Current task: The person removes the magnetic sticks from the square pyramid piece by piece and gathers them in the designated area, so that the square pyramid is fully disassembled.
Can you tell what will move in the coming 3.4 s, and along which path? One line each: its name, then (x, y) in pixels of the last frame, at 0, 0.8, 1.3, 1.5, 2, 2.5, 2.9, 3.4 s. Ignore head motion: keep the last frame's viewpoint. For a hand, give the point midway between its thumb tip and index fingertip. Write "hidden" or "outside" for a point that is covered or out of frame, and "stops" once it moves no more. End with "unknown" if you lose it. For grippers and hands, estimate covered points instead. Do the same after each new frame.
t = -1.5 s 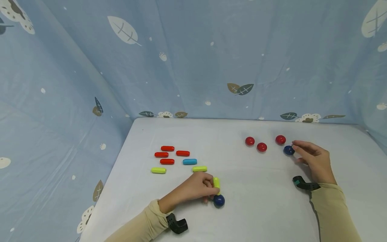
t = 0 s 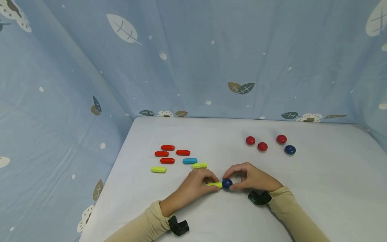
yellow-green magnetic stick: (215, 185) (199, 180) (183, 173) stops
dark blue magnetic ball: (227, 184) (228, 183) (228, 183) (228, 183) (228, 182) (255, 162) (274, 155) (274, 153)
left hand: (219, 188) (203, 184) (186, 175) (186, 175) (204, 196) (211, 207) stops
right hand: (227, 185) (227, 184) (227, 185) (227, 185) (228, 183) (256, 163) (275, 156) (276, 154)

